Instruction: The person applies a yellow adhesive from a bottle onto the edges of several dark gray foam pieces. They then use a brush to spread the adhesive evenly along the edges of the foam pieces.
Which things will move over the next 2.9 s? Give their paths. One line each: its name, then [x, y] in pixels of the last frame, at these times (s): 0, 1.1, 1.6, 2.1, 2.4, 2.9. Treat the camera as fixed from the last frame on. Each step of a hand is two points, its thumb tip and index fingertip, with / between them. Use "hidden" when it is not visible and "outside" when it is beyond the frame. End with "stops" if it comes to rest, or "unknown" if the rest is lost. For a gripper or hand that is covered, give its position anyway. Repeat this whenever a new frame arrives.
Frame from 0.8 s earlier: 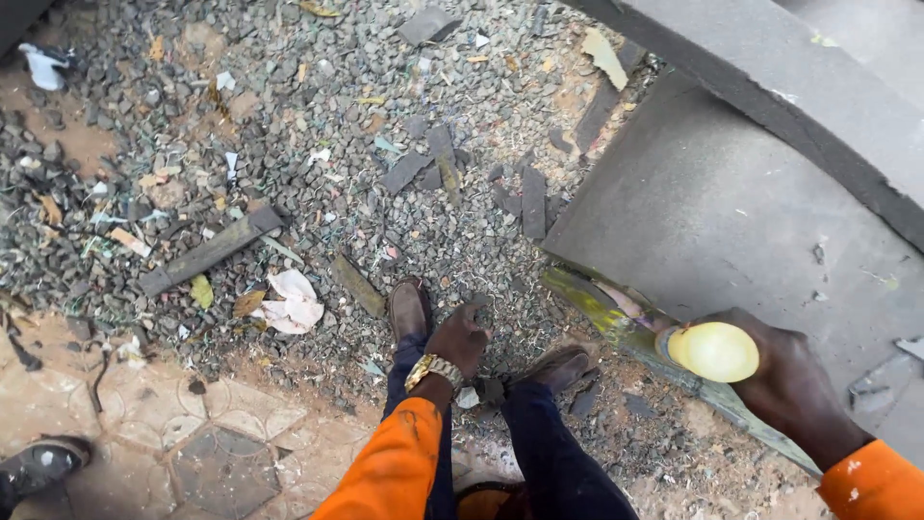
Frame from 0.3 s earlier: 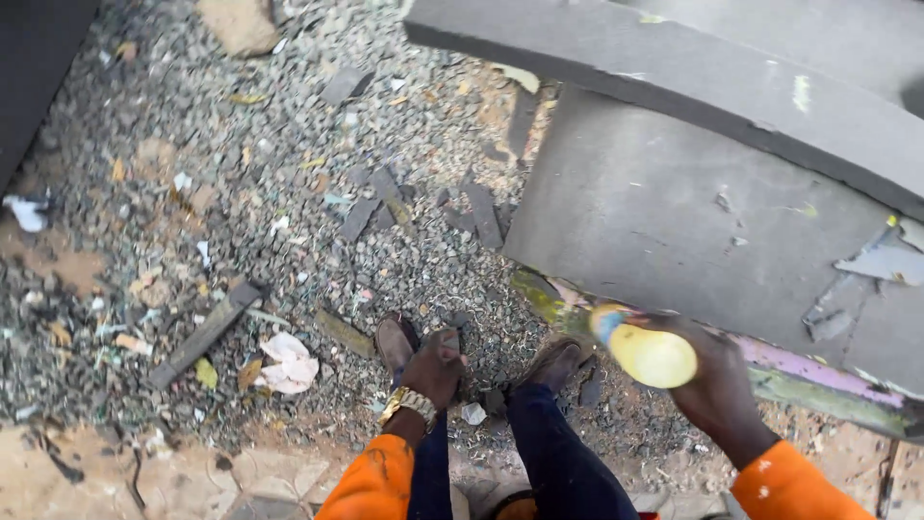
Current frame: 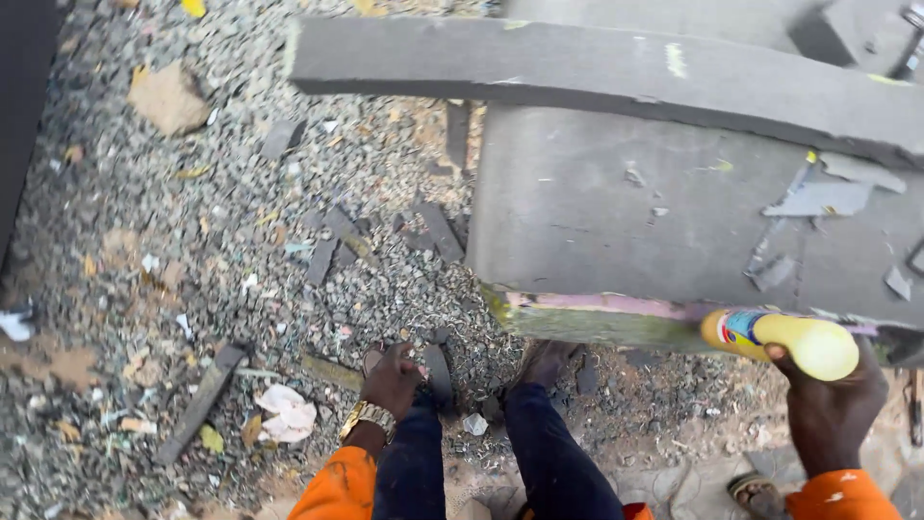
yellow adhesive bottle: [780, 339] outside [902, 374] [855, 368] outside [908, 381]
left hand: [417, 370]/[411, 347] [636, 230]/[616, 184] [594, 240]/[579, 197] [578, 244]/[565, 196] [574, 245]/[563, 192] [583, 243]/[575, 205]
right hand: [759, 346]/[790, 324] outside outside [892, 385]/[901, 391] outside outside

